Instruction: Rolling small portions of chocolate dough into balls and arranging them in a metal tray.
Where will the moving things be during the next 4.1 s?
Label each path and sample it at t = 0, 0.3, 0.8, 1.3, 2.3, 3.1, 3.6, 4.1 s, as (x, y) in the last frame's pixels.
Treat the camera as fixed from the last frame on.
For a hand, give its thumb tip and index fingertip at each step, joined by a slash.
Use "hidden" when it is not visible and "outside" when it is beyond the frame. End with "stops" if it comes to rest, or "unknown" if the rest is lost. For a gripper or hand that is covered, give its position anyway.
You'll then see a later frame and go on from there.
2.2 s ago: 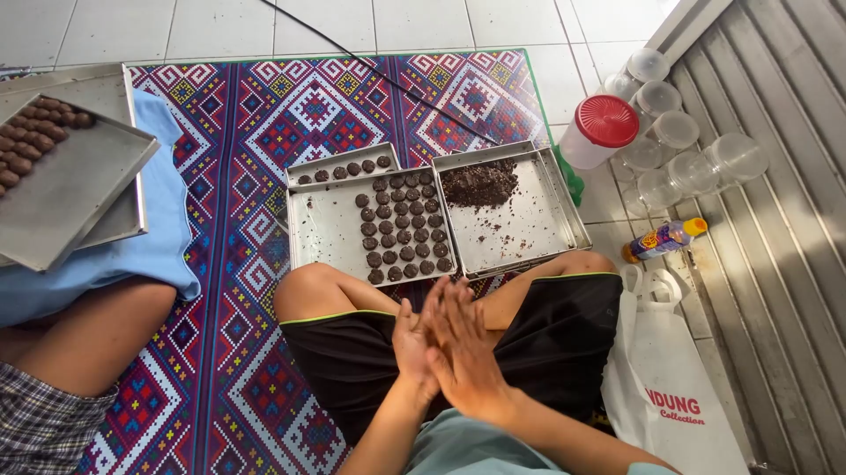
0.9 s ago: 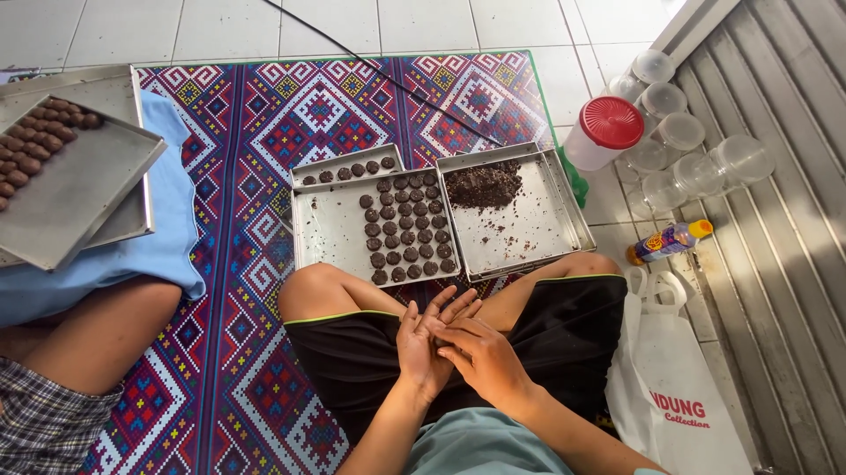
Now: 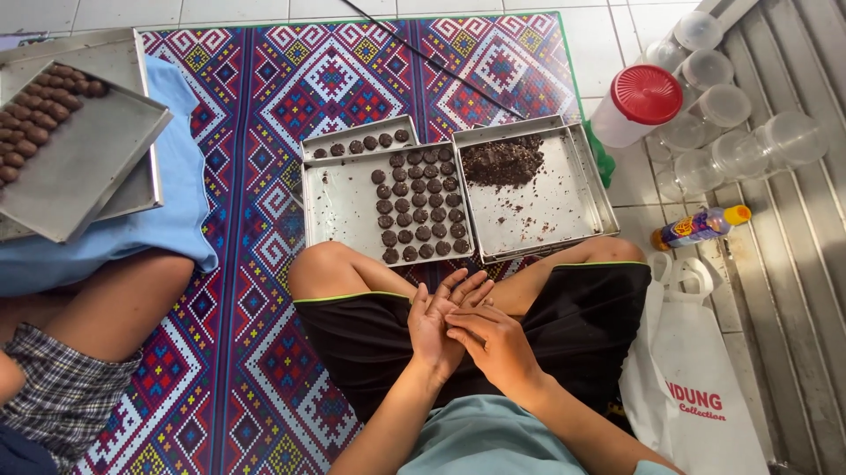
left hand: (424, 284)/(465, 273) (428, 283)/(470, 274) (427, 288)/(467, 280) (425, 289)/(463, 274) (426, 287)/(456, 271) (417, 282)/(453, 263) (418, 268)/(457, 250) (415, 266)/(453, 245)
right hand: (450, 331)/(448, 319) (456, 331)/(451, 319) (457, 334)/(445, 315) (455, 327)/(445, 320) (452, 325)/(445, 323) (451, 319)/(443, 304) (449, 303)/(440, 296) (431, 313)/(424, 259)

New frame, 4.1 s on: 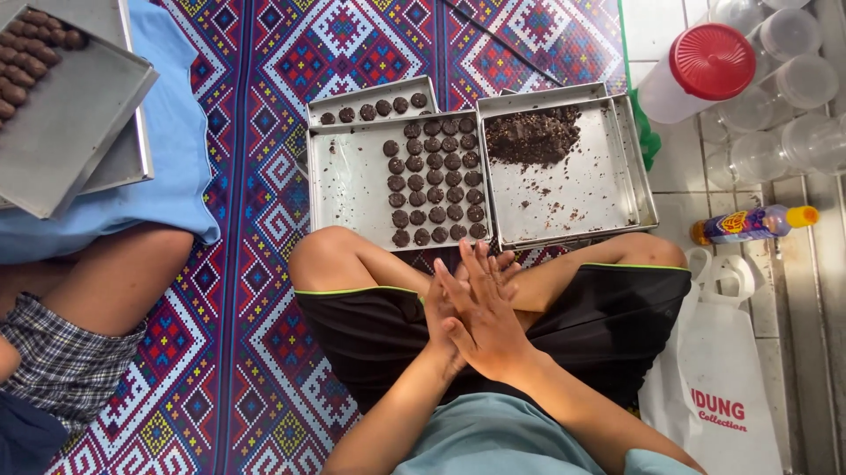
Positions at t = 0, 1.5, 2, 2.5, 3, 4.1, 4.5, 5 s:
small chocolate dough ball: hidden hidden hidden hidden hidden (457, 318) (471, 275) (469, 252)
left hand: (426, 264)/(470, 241) (448, 286)/(489, 256) (454, 290)/(495, 265) (443, 282)/(486, 262) (436, 275)/(478, 250) (427, 263)/(473, 246) (427, 229)/(481, 209) (426, 210)/(487, 175)
right hand: (441, 327)/(436, 265) (439, 361)/(442, 288) (454, 324)/(469, 259) (439, 358)/(449, 289) (435, 368)/(450, 297) (456, 323)/(451, 298) (456, 284)/(465, 255) (471, 256)/(469, 236)

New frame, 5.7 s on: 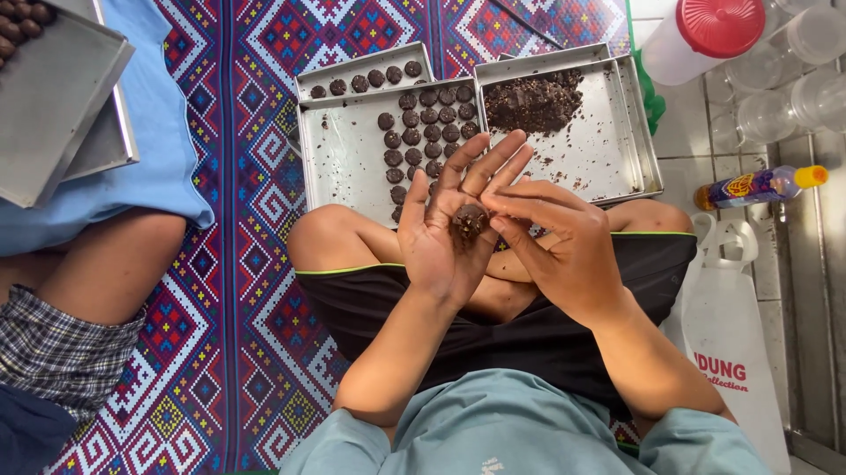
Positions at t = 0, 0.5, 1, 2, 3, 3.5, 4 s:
right hand: (491, 215)/(484, 199) (468, 236)/(469, 217) (470, 236)/(464, 218) (464, 244)/(465, 217) (464, 236)/(465, 217) (469, 249)/(461, 224) (457, 251)/(446, 230)

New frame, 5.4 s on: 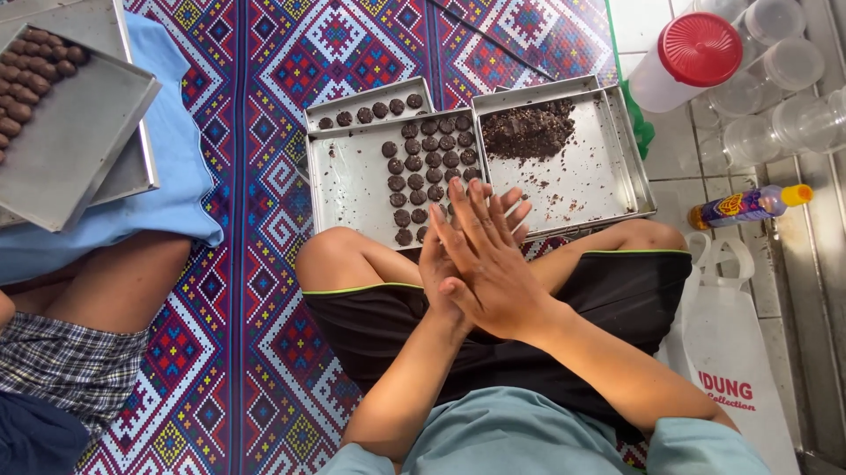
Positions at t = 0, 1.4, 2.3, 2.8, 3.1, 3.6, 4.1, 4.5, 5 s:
small chocolate dough ball: hidden hidden hidden hidden hidden (473, 249) (486, 231) (493, 235) (495, 228)
left hand: (419, 215)/(464, 187) (409, 228)/(450, 184) (453, 243)/(489, 195) (429, 223)/(481, 186) (425, 201)/(477, 158) (408, 194)/(463, 147) (458, 214)/(487, 193) (484, 239)/(486, 219) (480, 226)/(488, 212)
right hand: (433, 289)/(424, 207) (459, 334)/(445, 242) (461, 315)/(453, 234) (456, 275)/(463, 191) (453, 294)/(445, 206) (471, 259)/(473, 227) (495, 232)/(492, 209) (494, 239)/(497, 220) (509, 222)/(505, 215)

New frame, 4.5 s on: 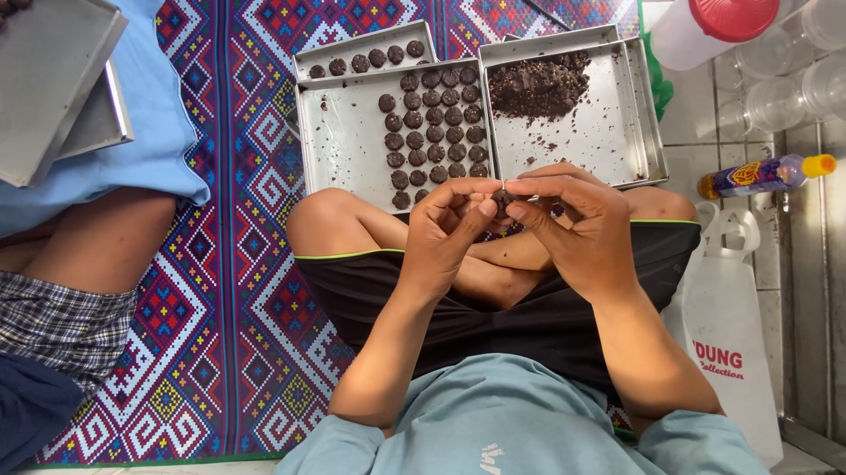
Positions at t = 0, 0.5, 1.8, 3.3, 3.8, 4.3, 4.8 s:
small chocolate dough ball: (502, 201) (504, 193) (560, 139) (554, 141) stops
left hand: (492, 205)/(495, 182) (487, 190)/(496, 174) (528, 129)/(550, 131) (549, 136)/(551, 131) (548, 139)/(555, 134) (545, 142)/(551, 130) (546, 142)/(544, 141)
right hand: (503, 205)/(508, 184) (521, 186)/(517, 179) (571, 137)/(566, 126) (585, 130)/(582, 119) (566, 128)/(564, 124) (780, 160)/outside (566, 150)/(570, 141)

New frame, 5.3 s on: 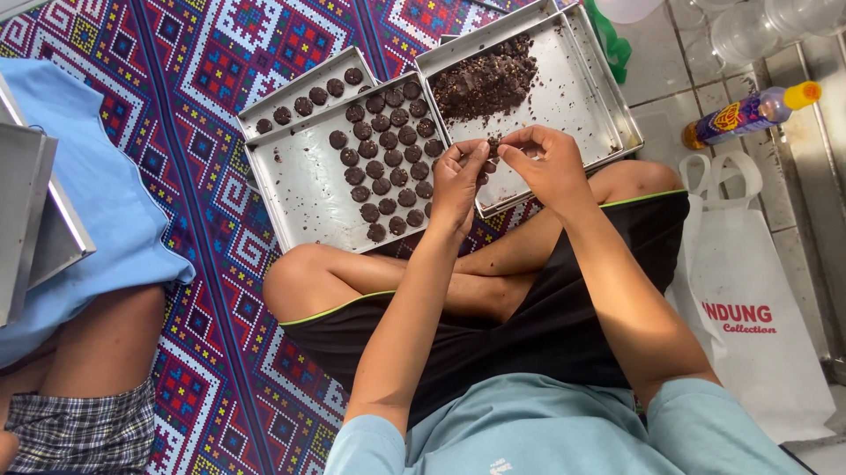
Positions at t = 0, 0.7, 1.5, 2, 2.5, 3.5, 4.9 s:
small chocolate dough ball: (492, 149) (490, 146) (486, 149) (462, 177) (457, 177) (462, 181) hidden
left hand: (485, 144)/(485, 145) (485, 140)/(487, 135) (474, 141)/(485, 134) (459, 159)/(468, 153) (453, 164)/(465, 148) (439, 166)/(472, 164) (411, 187)/(457, 154)
right hand: (502, 148)/(504, 142) (496, 150)/(501, 136) (527, 147)/(526, 136) (497, 163)/(495, 160) (487, 155)/(484, 153) (473, 195)/(465, 194) (452, 207)/(456, 185)

